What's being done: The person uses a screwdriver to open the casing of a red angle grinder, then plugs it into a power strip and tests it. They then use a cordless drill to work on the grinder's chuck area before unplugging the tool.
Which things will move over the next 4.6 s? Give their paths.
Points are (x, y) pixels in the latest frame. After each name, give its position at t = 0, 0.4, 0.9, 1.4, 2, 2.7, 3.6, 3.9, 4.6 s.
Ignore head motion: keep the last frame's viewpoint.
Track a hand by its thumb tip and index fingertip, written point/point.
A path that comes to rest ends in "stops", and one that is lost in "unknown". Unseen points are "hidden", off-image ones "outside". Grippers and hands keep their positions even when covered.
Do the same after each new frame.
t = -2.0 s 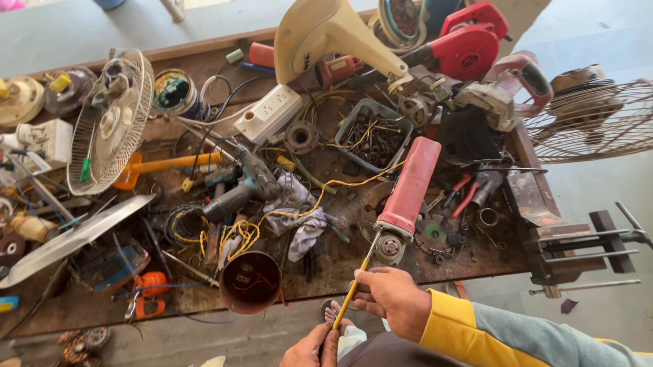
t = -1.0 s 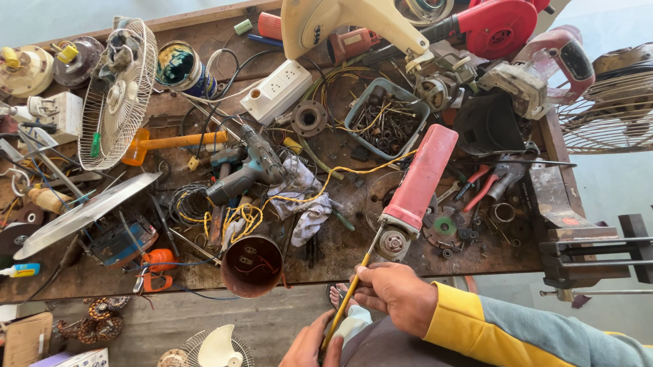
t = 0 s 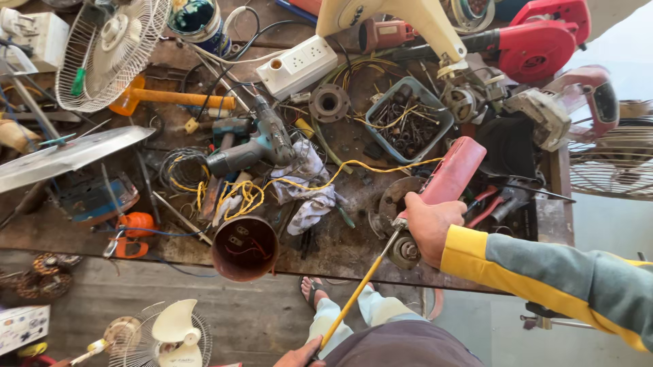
red angle grinder: (441, 194) (444, 192) (442, 193) (442, 190) (440, 190) (446, 190) (449, 187) (451, 180) (448, 182)
long yellow screwdriver with green handle: (348, 305) (350, 306) (348, 300) (351, 303) (357, 304) (349, 292) (355, 296) (350, 283) (352, 285)
left hand: (322, 363)/(324, 339) (309, 354)/(329, 345) (319, 357)/(320, 324) (323, 356)/(335, 327) (324, 355)/(325, 327) (314, 354)/(321, 322) (320, 340)/(335, 322) (311, 336)/(307, 311) (312, 330)/(309, 307)
right hand: (409, 199)/(449, 212) (411, 197)/(449, 210) (409, 197)/(446, 211) (410, 196)/(446, 211) (406, 194)/(447, 206) (413, 192)/(453, 206) (413, 189)/(455, 205) (414, 187)/(460, 204) (409, 188)/(449, 202)

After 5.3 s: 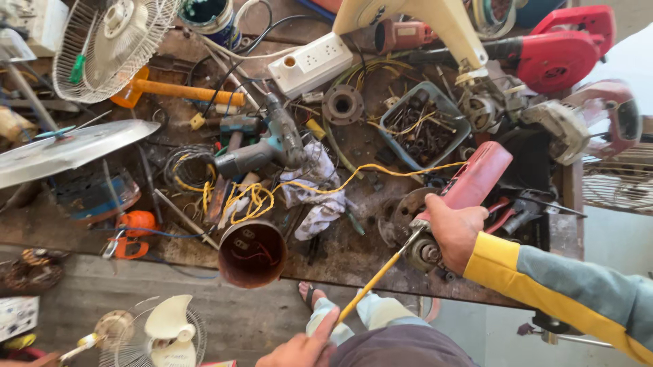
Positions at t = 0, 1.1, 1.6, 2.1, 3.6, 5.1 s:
long yellow screwdriver with green handle: (359, 296) (353, 300) (360, 302) (365, 300) (366, 299) (344, 287)
left hand: (333, 344)/(340, 314) (328, 350)/(330, 319) (328, 342)/(340, 324) (323, 345)/(342, 332) (338, 359)/(341, 322) (313, 342)/(314, 317)

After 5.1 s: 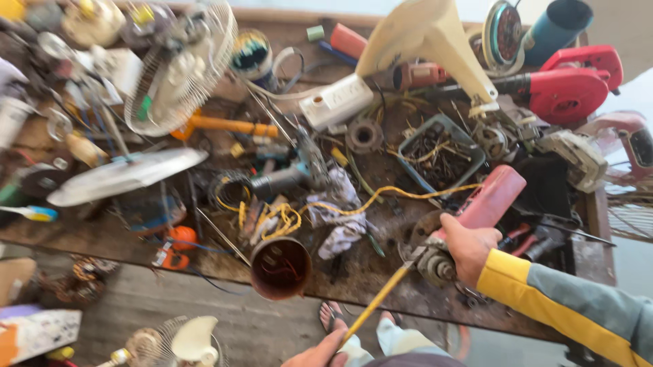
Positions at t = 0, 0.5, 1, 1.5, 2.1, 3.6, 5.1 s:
red angle grinder: (476, 215) (463, 250) (446, 268) (459, 253) (426, 259) (508, 244) (440, 252)
long yellow screwdriver with green handle: (372, 306) (248, 191) (242, 191) stops
left hand: (341, 352)/(343, 326) (246, 215)/(238, 196) (396, 355)/(390, 311) (398, 338)/(437, 324) (442, 283)/(464, 273) (488, 271)/(485, 228) (364, 224)/(368, 220)
right hand: (443, 216)/(486, 236) (439, 248)/(443, 257) (414, 252)/(420, 268) (422, 252)/(430, 266) (427, 277)/(438, 279) (503, 337)/(499, 339) (439, 253)/(434, 268)

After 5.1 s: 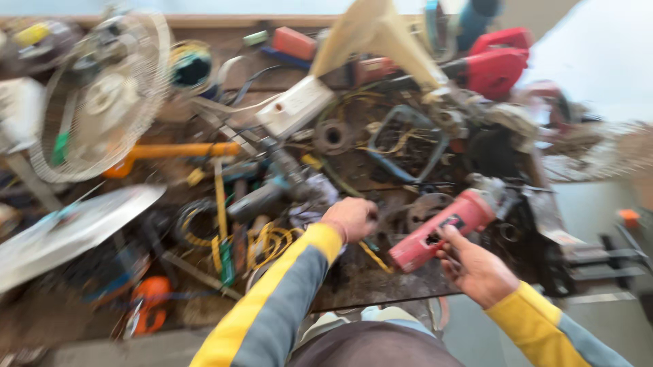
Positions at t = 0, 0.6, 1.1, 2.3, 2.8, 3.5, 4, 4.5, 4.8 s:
small green screwdriver: hidden (368, 188) (412, 275) (429, 252) (422, 250) (422, 249) (424, 245) stops
left hand: (371, 223)/(372, 217) (377, 198)/(368, 185) (420, 281)/(412, 267) (439, 262)/(438, 246) (424, 259)/(431, 236) (418, 259)/(428, 241) (424, 252)/(426, 238) (438, 258)/(436, 244) (433, 254)/(432, 240)
right hand: (447, 229)/(446, 244) (449, 240)/(443, 251) (446, 253)/(435, 257) (454, 239)/(451, 252) (452, 240)/(448, 251) (440, 246)/(440, 249) (445, 236)/(442, 243) stops

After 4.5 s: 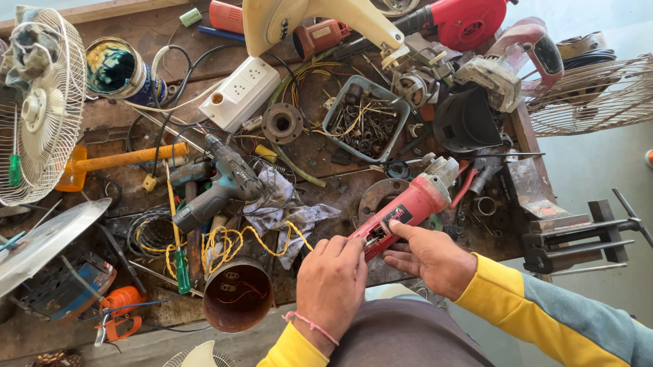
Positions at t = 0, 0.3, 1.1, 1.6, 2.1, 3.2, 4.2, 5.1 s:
red angle grinder: (401, 211) (400, 212) (402, 211) (404, 212) (417, 205) (427, 204) (423, 202) (419, 203)
small green screwdriver: (366, 243) (365, 243) (361, 240) (446, 236) (501, 233) (403, 225) (404, 221) (393, 219)
left hand: (362, 258)/(361, 244) (359, 254)/(360, 238) (348, 257)/(355, 236) (402, 295)/(400, 271) (487, 231)/(489, 231) (412, 231)/(407, 227) (414, 227)/(405, 220) (412, 225)/(403, 221)
right hand: (397, 225)/(391, 234) (396, 225)/(389, 232) (386, 232)/(390, 233) (388, 231)/(385, 233) (407, 222)/(406, 231) (403, 232)/(403, 232) (402, 227)/(400, 227) (399, 228)/(397, 229)

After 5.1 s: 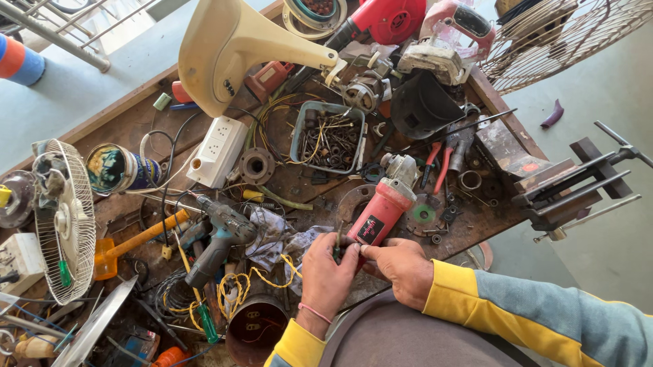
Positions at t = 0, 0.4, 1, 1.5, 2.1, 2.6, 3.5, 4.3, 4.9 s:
red angle grinder: (377, 217) (377, 215) (377, 213) (374, 216) (368, 218) (369, 217) (367, 224) stops
left hand: (356, 247)/(349, 244) (356, 244)/(346, 245) (353, 240)/(344, 236) (368, 270)/(343, 238) (352, 273)/(346, 254) (358, 271)/(331, 241) (335, 276)/(331, 263) (337, 268)/(331, 270) (338, 265)/(331, 268)
right hand: (363, 246)/(363, 248) (363, 246)/(362, 245) (361, 245)/(361, 244) (401, 212)/(394, 209) (366, 196)/(375, 196) (371, 202)/(375, 202) (378, 224)/(381, 234) stops

